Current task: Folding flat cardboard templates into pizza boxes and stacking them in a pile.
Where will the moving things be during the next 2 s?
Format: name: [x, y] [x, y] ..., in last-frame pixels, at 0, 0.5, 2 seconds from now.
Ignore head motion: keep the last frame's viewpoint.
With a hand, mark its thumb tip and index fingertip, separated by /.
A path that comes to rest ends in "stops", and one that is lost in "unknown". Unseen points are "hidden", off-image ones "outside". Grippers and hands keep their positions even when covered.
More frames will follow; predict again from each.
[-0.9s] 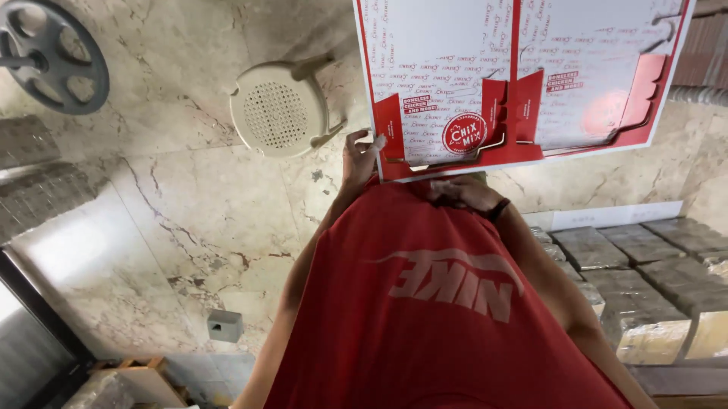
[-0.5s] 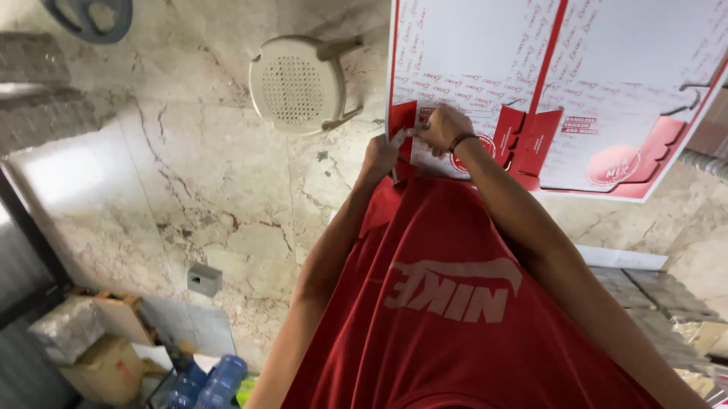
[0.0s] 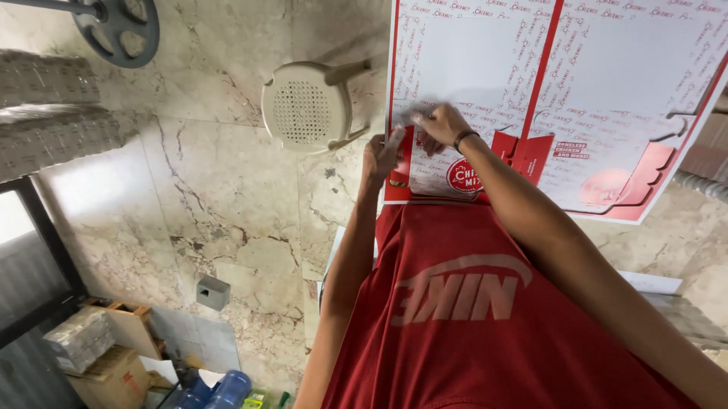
red and white printed cardboard box template: [543, 68] [532, 76] [539, 104]
left hand: [404, 129]/[399, 143] [392, 120]/[400, 126] [398, 158]/[369, 122]
right hand: [414, 121]/[420, 140] [395, 116]/[416, 124] [508, 147]/[506, 165]

